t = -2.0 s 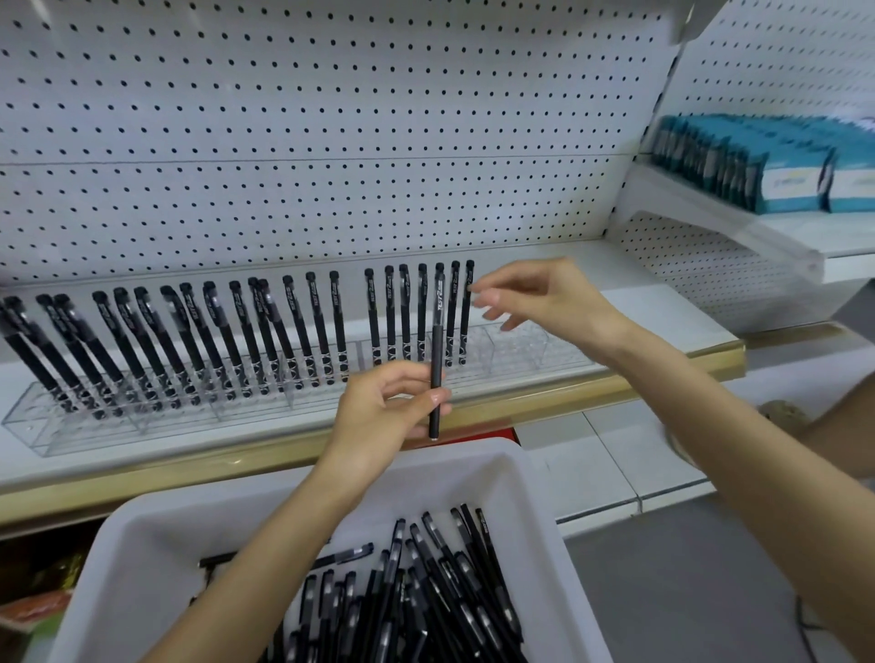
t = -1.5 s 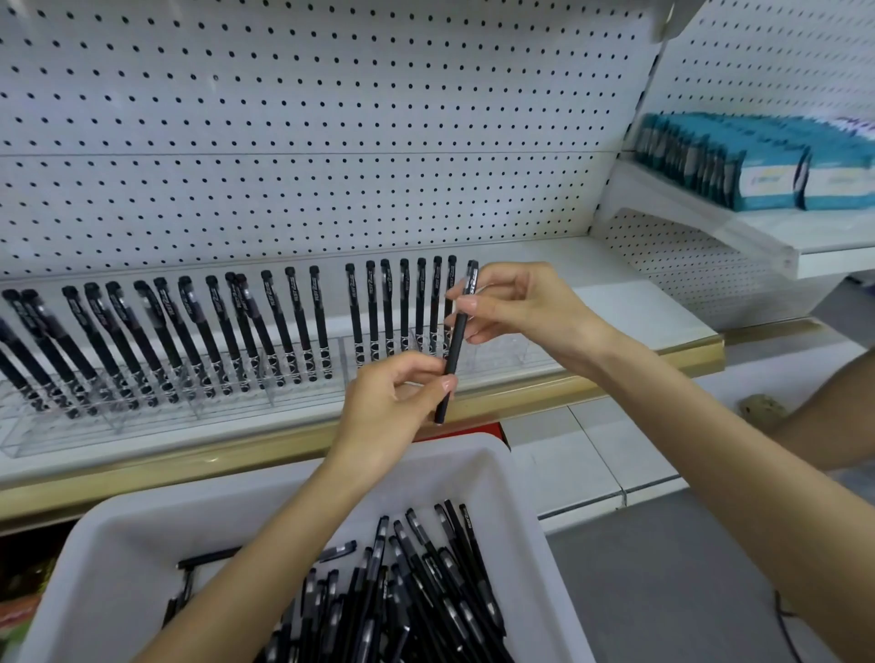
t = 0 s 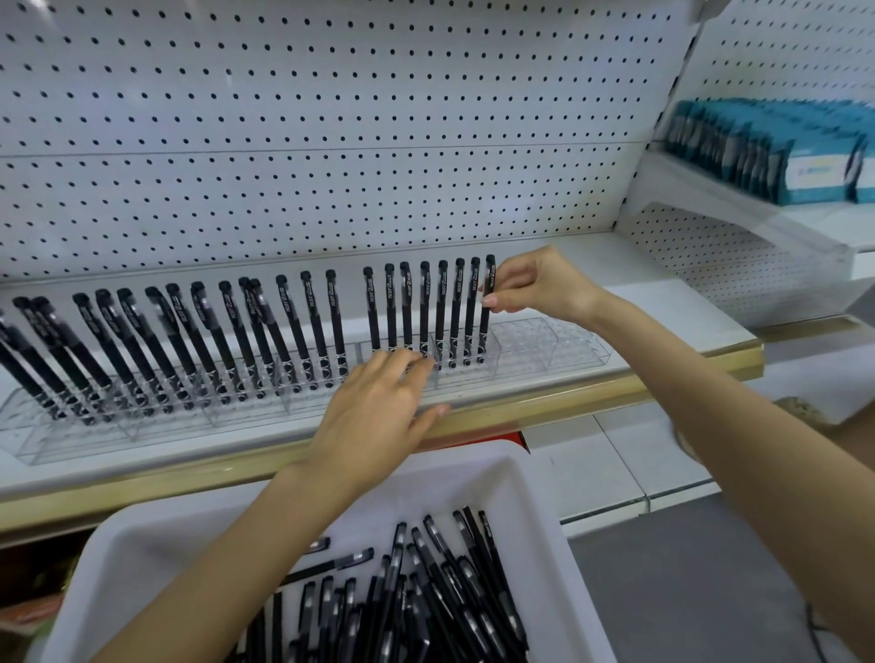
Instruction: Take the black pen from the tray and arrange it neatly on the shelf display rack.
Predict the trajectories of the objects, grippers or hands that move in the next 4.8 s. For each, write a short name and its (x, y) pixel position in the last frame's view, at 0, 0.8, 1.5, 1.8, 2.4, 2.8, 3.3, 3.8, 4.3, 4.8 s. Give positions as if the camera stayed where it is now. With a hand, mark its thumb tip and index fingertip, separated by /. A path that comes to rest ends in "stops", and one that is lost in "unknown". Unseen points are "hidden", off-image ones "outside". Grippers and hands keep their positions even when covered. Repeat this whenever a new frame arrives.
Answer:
black gel pen: hidden hidden hidden hidden hidden (362, 627) (412, 546) (515, 418) (537, 265) (505, 306)
black gel pen: hidden hidden hidden hidden outside outside (323, 610) (429, 459) (445, 407) (437, 412)
left hand: (451, 397)/(437, 344) (360, 571)/(349, 512) outside outside (288, 654)/outside (277, 649)/(283, 660) (335, 601)/(336, 575) (434, 444)/(443, 426) (464, 403)/(466, 385) (464, 397)/(468, 390)
right hand: (485, 303)/(490, 299) (458, 512)/(454, 439) outside/(397, 603) (373, 622)/(397, 595) (354, 574)/(397, 606) (369, 569)/(379, 591) (424, 519)/(409, 517) (518, 387)/(501, 383) (543, 247)/(551, 238) (502, 303)/(518, 289)

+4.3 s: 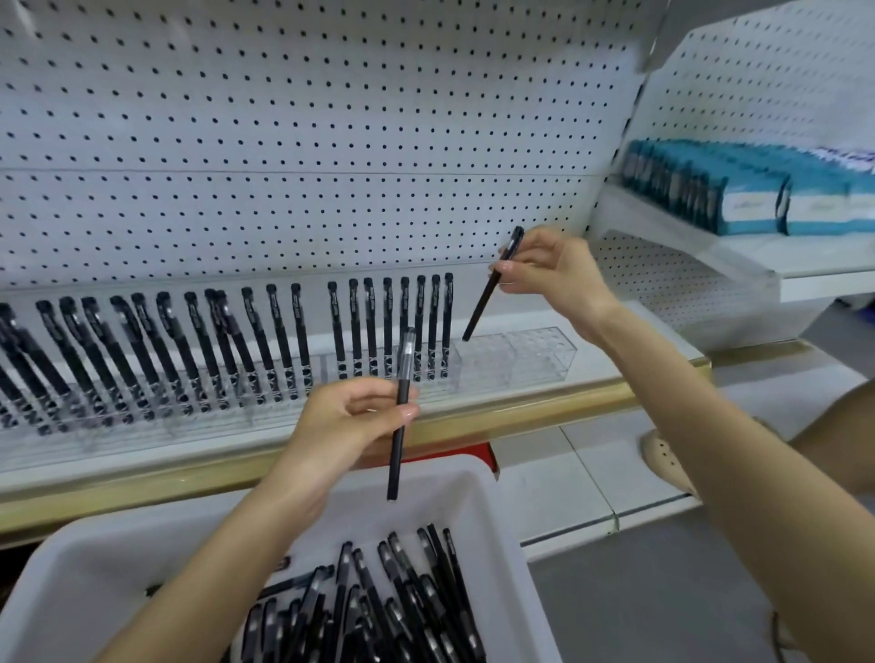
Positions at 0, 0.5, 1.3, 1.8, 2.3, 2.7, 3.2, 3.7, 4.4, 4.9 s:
black gel pen: (492, 283) (465, 322) stops
black gel pen: (401, 414) (391, 419) (390, 420) (444, 432) (460, 415) (482, 388) (502, 291) (478, 321) (476, 321) (474, 329)
left hand: (418, 410)/(421, 394) (416, 404)/(422, 398) (414, 401)/(420, 399) (443, 416)/(466, 410) (466, 433)/(471, 426) (467, 404)/(480, 404) (434, 403)/(417, 368) (434, 423)/(419, 374) (439, 420)/(429, 356) (417, 491)/(407, 412)
right hand: (498, 267)/(506, 259) (463, 319)/(477, 306) (463, 315)/(464, 299) (466, 361)/(444, 365) (484, 353)/(483, 356) (501, 349)/(489, 343) (511, 269)/(518, 265) (479, 308)/(483, 299) (479, 313)/(479, 295) (476, 387)/(479, 364)

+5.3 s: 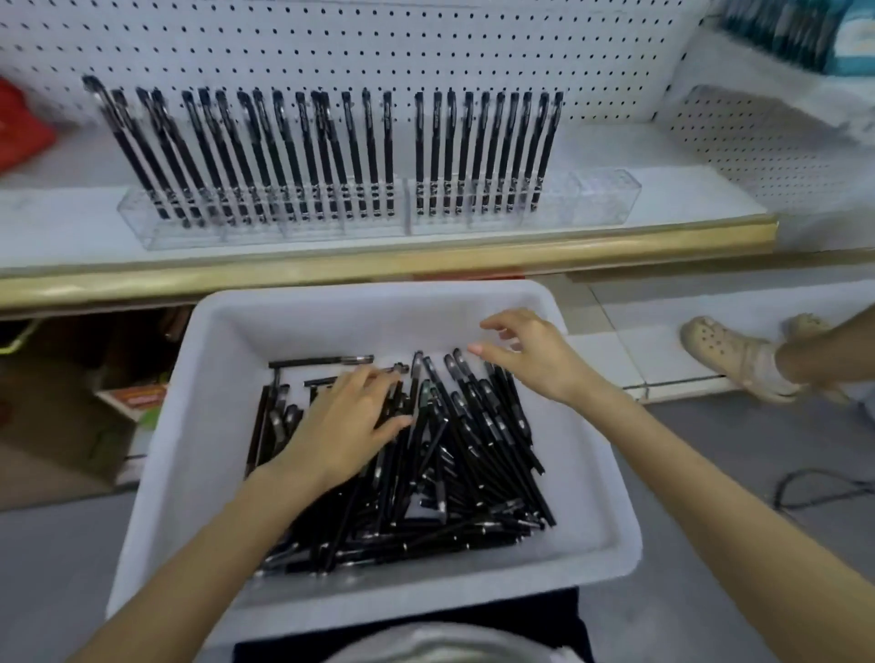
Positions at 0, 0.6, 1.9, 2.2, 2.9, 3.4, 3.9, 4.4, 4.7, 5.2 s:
black gel pen: hidden hidden (494, 402) (514, 342) (590, 146) (568, 115) (584, 117) (587, 107) (586, 116) (562, 151)
black gel pen: hidden hidden (423, 359) (450, 294) (520, 152) (518, 149) (517, 158) (514, 168) (517, 170) (520, 172)
left hand: (414, 410)/(398, 366) (385, 432)/(368, 424) (418, 363)/(426, 369) (443, 306)/(452, 302) (513, 182)/(524, 166) (518, 170)/(525, 156) (516, 176)/(522, 160) (513, 185)/(520, 170) (519, 187)/(521, 173) (522, 189)/(523, 176)
right hand: (471, 345)/(480, 324) (457, 406)/(476, 383) (480, 370)/(476, 375) (500, 309)/(484, 316) (572, 115)/(573, 125) (582, 92)/(570, 94) (596, 82)/(597, 92) (594, 87)/(603, 82) (593, 95)/(601, 91) (564, 135)/(569, 131)

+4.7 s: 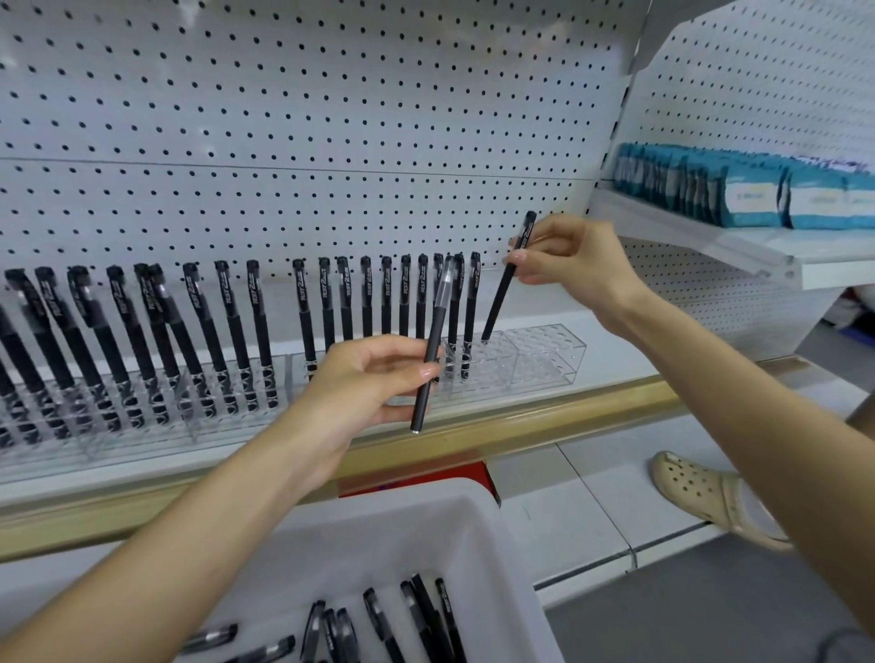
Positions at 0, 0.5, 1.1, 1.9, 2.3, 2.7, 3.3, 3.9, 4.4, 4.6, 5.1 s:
black gel pen: (507, 278) (487, 314) stops
black gel pen: (432, 346) (436, 348) (463, 351) (516, 319) (544, 277) (531, 275) (501, 312) stops
left hand: (436, 370)/(438, 349) (440, 372)/(441, 352) (465, 381)/(476, 362) (498, 361)/(506, 351) (483, 392)/(468, 339) (470, 407)/(446, 372) (472, 396)/(456, 364) (461, 404)/(451, 347) outside/(270, 659) outside outside
right hand: (512, 257)/(519, 251) (486, 297)/(492, 291) (504, 295)/(489, 302) (544, 269)/(533, 265) (562, 248)/(569, 243) (543, 245)/(549, 239) (503, 287)/(508, 284) (521, 325)/(529, 303) (392, 653)/(402, 552) outside/(376, 650) outside

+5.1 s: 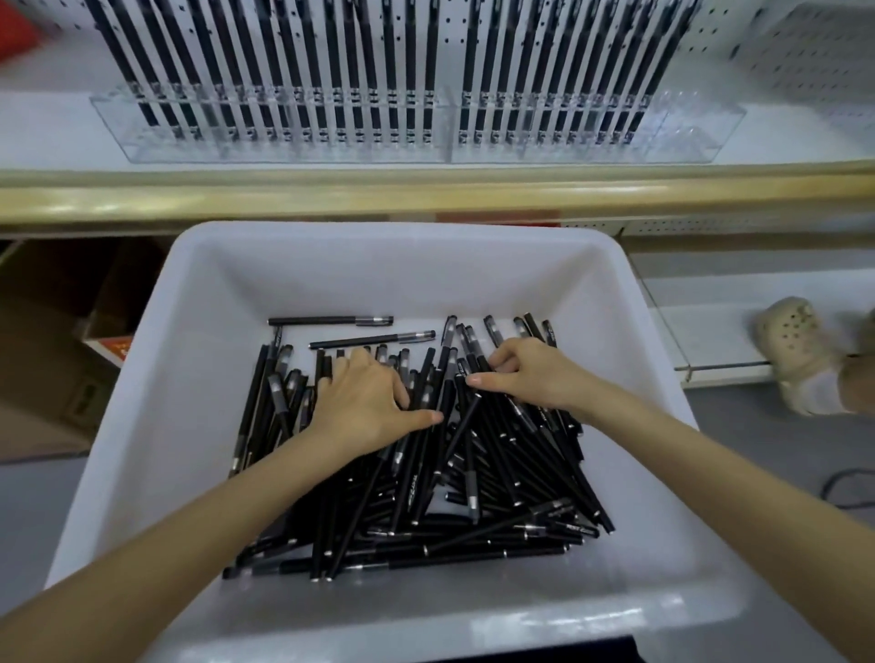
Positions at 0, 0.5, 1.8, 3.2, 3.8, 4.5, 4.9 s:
black gel pen: hidden hidden (477, 336) (708, 90) outside (675, 59) (675, 59)
black gel pen: hidden hidden (407, 369) (600, 140) (639, 117) (619, 119) (624, 125)
left hand: (445, 414)/(411, 412) (436, 405)/(412, 410) (419, 327)/(416, 332) (646, 116)/(643, 97) (662, 83)/(669, 52) (640, 84)/(649, 59) (651, 90)/(647, 62)
right hand: (464, 378)/(492, 368) (464, 366)/(483, 369) (471, 326)/(472, 330) (731, 38)/(719, 56) outside (688, 37)/(687, 44) outside

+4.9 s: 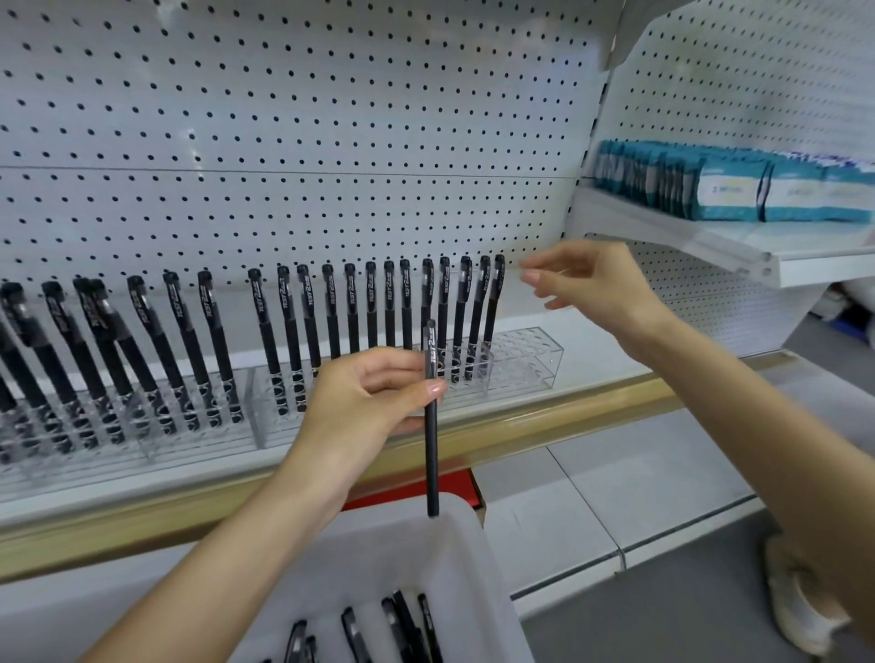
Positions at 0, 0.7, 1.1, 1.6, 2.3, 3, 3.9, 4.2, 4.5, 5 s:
black gel pen: (431, 417) (469, 372) (523, 294) (524, 282) (504, 314) stops
left hand: (447, 385)/(437, 358) (475, 403)/(466, 389) (456, 377)/(439, 363) (434, 410)/(413, 384) (427, 406)/(412, 385) (403, 447)/(384, 410) outside outside outside outside
right hand: (523, 274)/(523, 268) (479, 308)/(484, 319) (537, 254)/(538, 248) (532, 254)/(537, 249) (504, 292)/(507, 280) (508, 388)/(511, 334) outside outside outside outside

